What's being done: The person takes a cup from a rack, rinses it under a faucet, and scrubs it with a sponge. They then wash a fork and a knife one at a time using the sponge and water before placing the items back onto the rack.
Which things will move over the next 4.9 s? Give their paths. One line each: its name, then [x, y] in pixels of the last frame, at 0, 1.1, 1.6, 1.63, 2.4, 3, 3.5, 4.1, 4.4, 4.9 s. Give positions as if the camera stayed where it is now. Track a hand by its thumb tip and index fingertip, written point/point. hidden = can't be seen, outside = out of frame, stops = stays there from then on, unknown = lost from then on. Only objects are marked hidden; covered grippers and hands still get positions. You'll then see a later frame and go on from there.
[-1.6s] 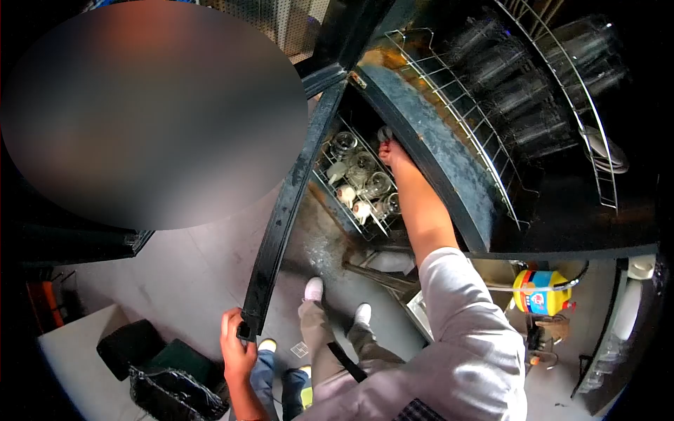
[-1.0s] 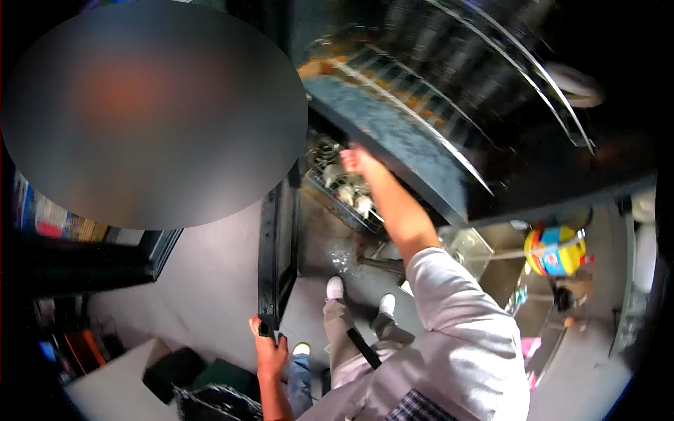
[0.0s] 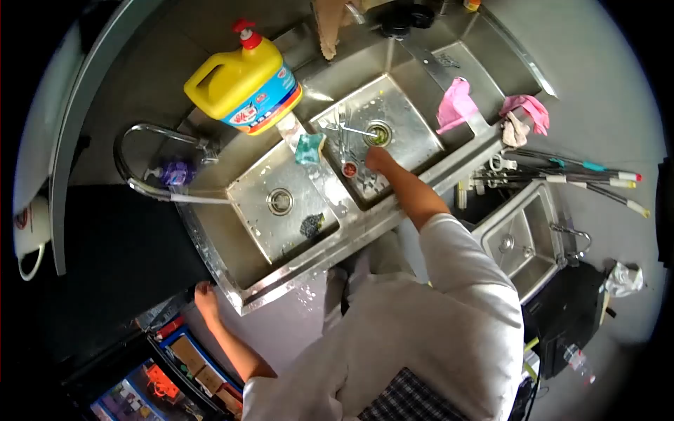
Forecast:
small white cup with handle: [350, 168] [294, 141] [218, 193] [217, 195] [227, 204] [227, 203] [229, 198] [229, 212] [218, 208] [225, 201]
left hand: [207, 286]/[205, 281] [233, 199]/[235, 194] [225, 202]/[231, 194] [224, 201]/[230, 193] [217, 199]/[224, 191] [225, 197]/[228, 192] [237, 197]/[234, 191] [226, 208]/[231, 206] [219, 207]/[219, 203] [224, 202]/[230, 194]
right hand: [369, 158]/[372, 158] [320, 155]/[329, 151] [239, 192]/[246, 188] [238, 192]/[244, 188] [243, 203]/[245, 199] [240, 203]/[243, 204] [243, 202]/[243, 201] [238, 202]/[237, 203] [227, 198]/[227, 194] [231, 188]/[231, 187]

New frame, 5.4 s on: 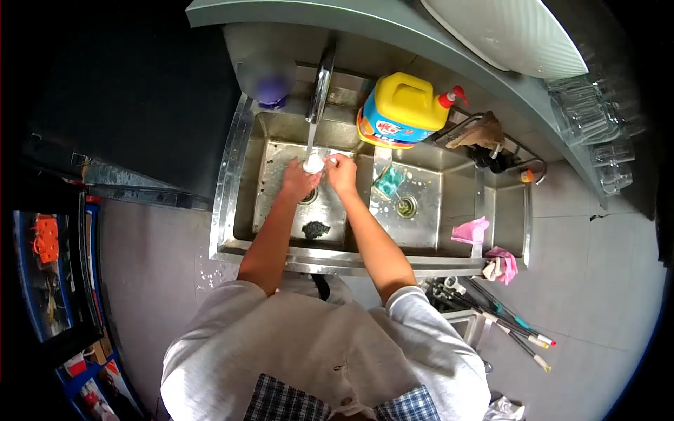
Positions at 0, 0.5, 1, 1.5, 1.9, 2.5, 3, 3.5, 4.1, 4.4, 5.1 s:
small white cup with handle: [314, 164] [315, 170] [314, 170] [312, 172] [312, 165] [306, 176] [313, 167] [327, 179] [313, 182] [321, 177] [284, 182]
green and yellow sponge: [389, 181] [389, 181] [389, 181] [389, 181] [389, 181] [389, 181] [389, 181] [395, 177] [316, 178] [332, 186] [290, 183]
chrome faucet handle: hidden hidden hidden hidden hidden [332, 107] [316, 114] stops
left hand: [303, 162]/[314, 161] [305, 166]/[317, 169] [311, 171]/[314, 163] [306, 174]/[314, 164] [307, 154]/[315, 151] [301, 164]/[311, 164] [305, 155]/[317, 156] [317, 164]/[334, 168] [315, 184]/[316, 177] [323, 181]/[324, 168] [278, 181]/[287, 169]
right hand: [329, 159]/[328, 159] [328, 164]/[329, 169] [325, 170]/[325, 172] [317, 173]/[317, 173] [374, 176]/[387, 170] [331, 103]/[331, 103] [349, 131]/[353, 126] [392, 184]/[408, 172] [324, 184]/[319, 187] [340, 173]/[328, 172] [299, 196]/[294, 186]

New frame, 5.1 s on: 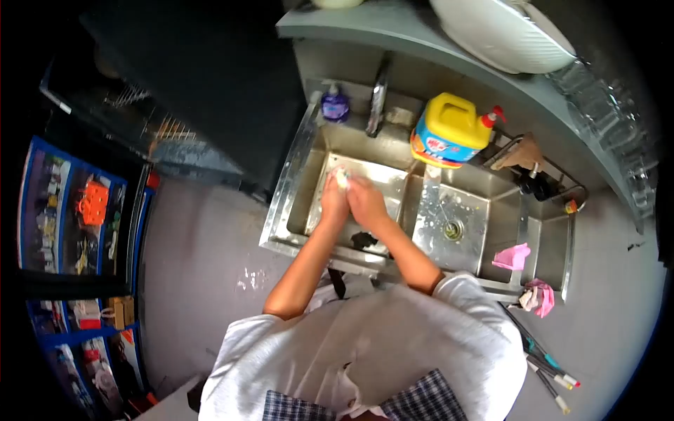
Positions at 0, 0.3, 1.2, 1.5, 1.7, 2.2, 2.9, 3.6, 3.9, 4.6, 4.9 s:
small white cup with handle: [340, 179] [311, 173] [407, 174] [400, 180] [394, 183] [380, 185] [391, 193] [383, 181] [374, 178] [361, 186] [364, 187]
green and yellow sponge: [345, 179] [329, 179] [420, 175] [408, 172] [399, 175] hidden hidden [399, 207] [375, 207] [381, 213] [404, 191]
left hand: [335, 177]/[344, 168] [311, 174]/[309, 162] [404, 163]/[406, 161] [394, 164]/[405, 164] [390, 169]/[401, 165] [385, 176]/[391, 176] [392, 176]/[402, 181] [388, 163]/[385, 171] [369, 148]/[371, 165] [358, 165]/[363, 166] [357, 169]/[362, 169]
right hand: [352, 189]/[348, 180] [332, 164]/[322, 167] [425, 176]/[418, 173] [413, 179]/[417, 171] [397, 184]/[397, 183] [388, 193]/[388, 188] [394, 190]/[394, 186] [394, 194]/[399, 197] [373, 194]/[374, 192] [375, 196]/[369, 199] [396, 188]/[405, 178]

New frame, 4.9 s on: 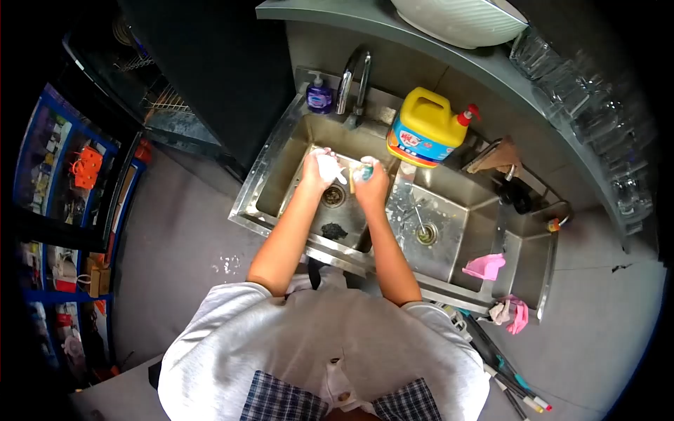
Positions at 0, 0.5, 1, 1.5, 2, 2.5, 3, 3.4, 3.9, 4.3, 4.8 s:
small white cup with handle: [327, 167] [331, 163] [339, 172] [342, 160] [338, 152] [335, 154] [332, 151] [334, 153] [342, 148] [333, 134] [330, 134]
green and yellow sponge: [362, 172] [334, 157] [378, 174] [412, 188] [399, 196] stops
left hand: [323, 149]/[328, 150] [325, 154]/[337, 158] [338, 151]/[348, 155] [351, 148]/[348, 152] [337, 132]/[348, 146] [335, 151]/[340, 150] [324, 146]/[333, 148] [335, 145]/[344, 148] [333, 131]/[348, 140] [338, 129]/[341, 133] [338, 131]/[337, 131]
right hand: [356, 169]/[366, 160] [328, 168]/[332, 151] [335, 179]/[337, 162] [408, 193]/[414, 185] [371, 152]/[377, 148] [354, 123]/[352, 119] [331, 154]/[335, 148] [341, 151]/[340, 145] [341, 146]/[336, 158] [337, 151]/[335, 153] [335, 139]/[337, 137]

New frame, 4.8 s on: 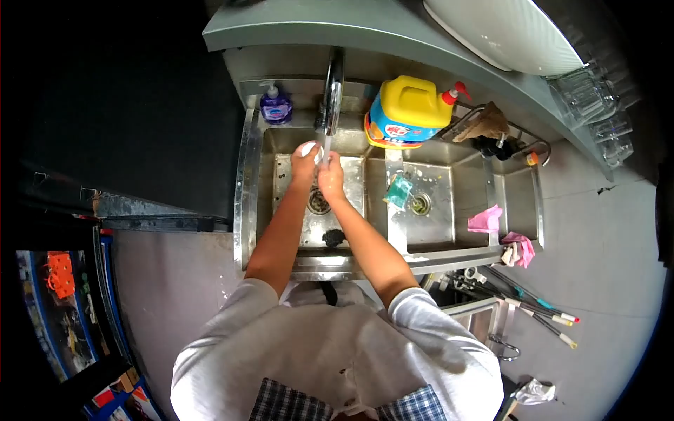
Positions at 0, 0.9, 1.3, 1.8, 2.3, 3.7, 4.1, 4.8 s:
small white cup with handle: [310, 151] [323, 169] [326, 166] [313, 175] [303, 164] [315, 171] [315, 184] [330, 184]
left hand: [318, 145]/[316, 143] [321, 168]/[323, 161] [317, 155]/[328, 154] [309, 162]/[309, 158] [311, 153]/[306, 154] [314, 175]/[318, 166] [313, 189]/[311, 179] [313, 207]/[305, 191]
right hand: [324, 158]/[324, 154] [330, 168]/[331, 176] [336, 168]/[335, 162] [335, 152]/[329, 155] [336, 140]/[318, 138] [332, 152]/[338, 153] [325, 117]/[330, 117] [336, 184]/[339, 180]

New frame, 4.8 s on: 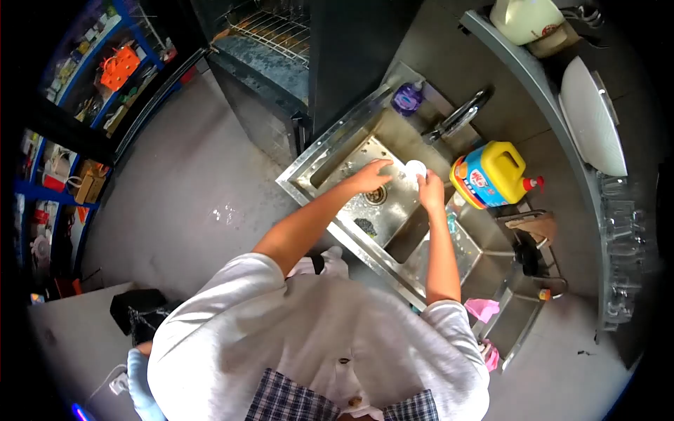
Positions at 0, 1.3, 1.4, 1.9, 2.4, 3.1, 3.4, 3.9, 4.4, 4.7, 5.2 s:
small white cup with handle: [415, 172] [395, 183] [397, 195] [264, 132] [268, 83] hidden hidden hidden hidden hidden hidden
black-framed glass cabinet door: [258, 116] [249, 107] [242, 113] [197, 133] [183, 147] [184, 141] [185, 143] [185, 142] [191, 134] [221, 139] [257, 90]
left hand: [391, 176]/[395, 161] [283, 147]/[287, 137] [266, 158]/[269, 150] [169, 190]/[167, 184] [133, 178]/[136, 179] [123, 175]/[129, 178] [121, 176]/[129, 178] [122, 186]/[124, 185] [132, 182]/[137, 183] [199, 203]/[196, 182] [293, 152]/[299, 128]
right hand: [420, 175]/[422, 175] [400, 191]/[401, 196] [399, 194]/[401, 195] [266, 137]/[277, 143] [267, 86]/[268, 90] [261, 67]/[264, 70] [259, 66]/[263, 69] [258, 65]/[262, 67] [229, 112]/[228, 108] [261, 164]/[260, 158] [446, 278]/[444, 279]

